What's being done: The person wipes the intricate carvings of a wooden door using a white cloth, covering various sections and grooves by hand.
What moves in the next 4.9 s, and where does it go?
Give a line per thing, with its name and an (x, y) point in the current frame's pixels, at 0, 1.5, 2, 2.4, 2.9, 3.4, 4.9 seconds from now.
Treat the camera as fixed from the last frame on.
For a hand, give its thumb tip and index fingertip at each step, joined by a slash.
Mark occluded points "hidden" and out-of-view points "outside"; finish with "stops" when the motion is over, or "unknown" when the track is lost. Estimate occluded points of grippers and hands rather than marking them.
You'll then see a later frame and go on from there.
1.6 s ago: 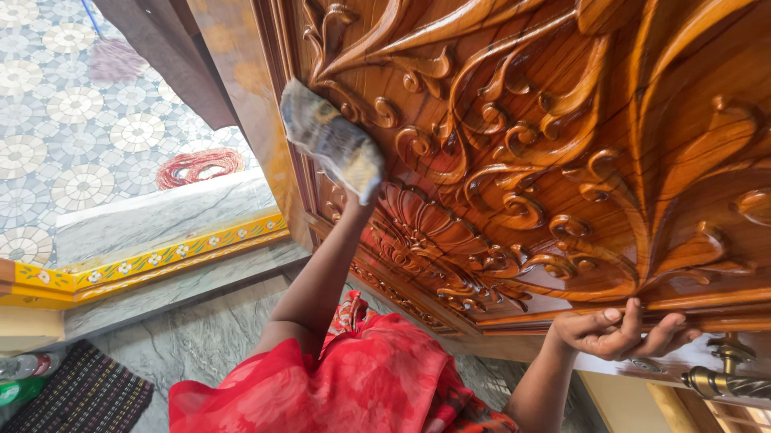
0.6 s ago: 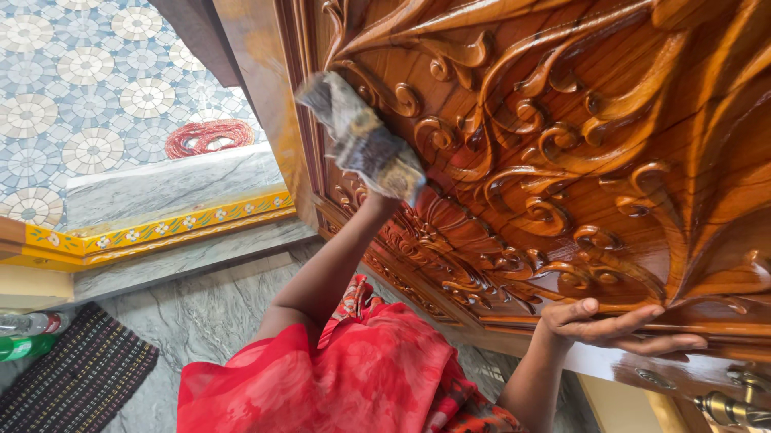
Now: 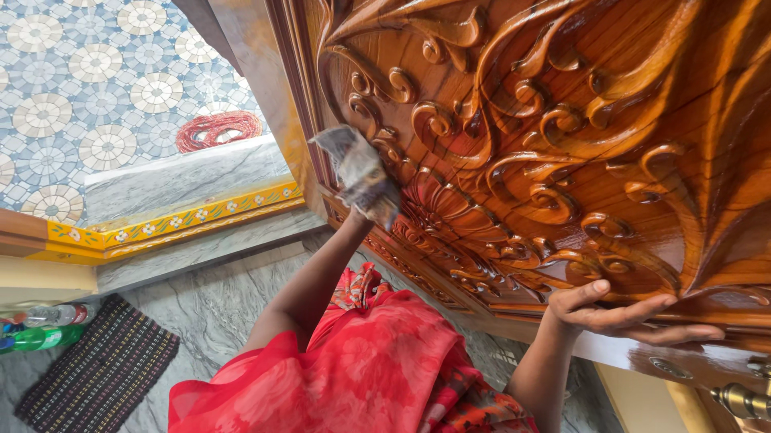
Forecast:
white patterned cloth: (359, 176) (427, 212) (499, 244) (524, 252) (502, 251) (494, 259) (519, 278)
left hand: (368, 170)/(381, 165) (458, 226)/(465, 204) (506, 261)/(536, 256) (508, 293)/(541, 277) (488, 212)/(504, 184) (475, 228)/(499, 191) (476, 211)/(496, 191)
right hand: (609, 290)/(675, 298) (602, 295)/(654, 286) (601, 306)/(647, 299) (497, 300)/(540, 272) (475, 243)/(493, 228) (471, 253)/(488, 238) (507, 269)/(546, 259)

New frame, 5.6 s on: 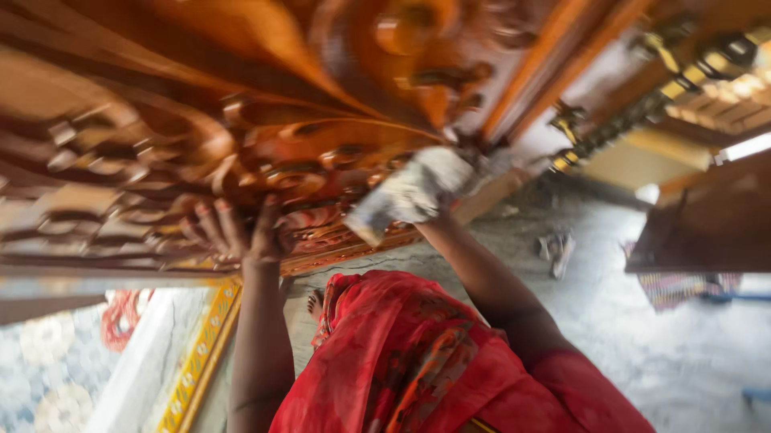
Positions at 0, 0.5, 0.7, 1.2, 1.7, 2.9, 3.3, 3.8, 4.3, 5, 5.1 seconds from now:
white patterned cloth: (412, 192) (404, 186) (410, 200) (440, 199) (470, 177) (407, 207) (361, 222) (355, 213) (379, 203) (375, 219) (378, 218)
left hand: (294, 226)/(282, 195) (292, 227)/(278, 191) (294, 233)/(283, 198) (291, 232)/(283, 197) (296, 230)/(288, 197) (259, 258)/(234, 228) (280, 227)/(254, 200) (294, 244)/(284, 199) (293, 239)/(286, 195) (302, 238)/(288, 199) (302, 241)/(277, 206)
right hand: (376, 193)/(378, 165) (369, 197)/(371, 158) (385, 197)/(394, 157) (447, 164)/(468, 131) (465, 149)/(464, 133) (387, 180)/(386, 166) (321, 243)/(328, 217) (316, 231)/(319, 204) (344, 214)/(368, 190) (334, 228)/(348, 197) (337, 230)/(353, 193)

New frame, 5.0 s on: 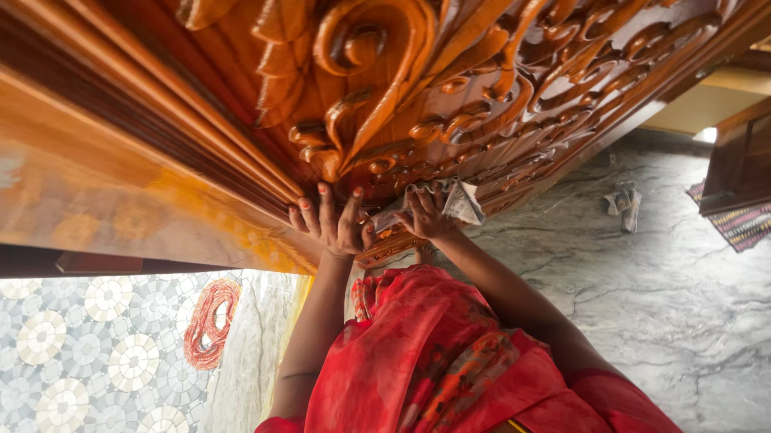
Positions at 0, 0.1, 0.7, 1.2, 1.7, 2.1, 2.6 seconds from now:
white patterned cloth: (431, 203) (435, 201) (453, 191) (451, 183) (435, 191) (401, 278) (346, 193)
left hand: (368, 225)/(353, 190) (369, 228)/(344, 197) (359, 237)/(332, 216) (367, 232)/(350, 216) (396, 229)/(393, 222) (365, 274)/(361, 255) (293, 228)/(241, 219)
right hand: (392, 216)/(404, 185) (396, 217)/(409, 180) (424, 202)/(434, 175) (475, 177)/(481, 166) (429, 201)/(439, 182) (424, 258)/(417, 241) (330, 213)/(333, 202)

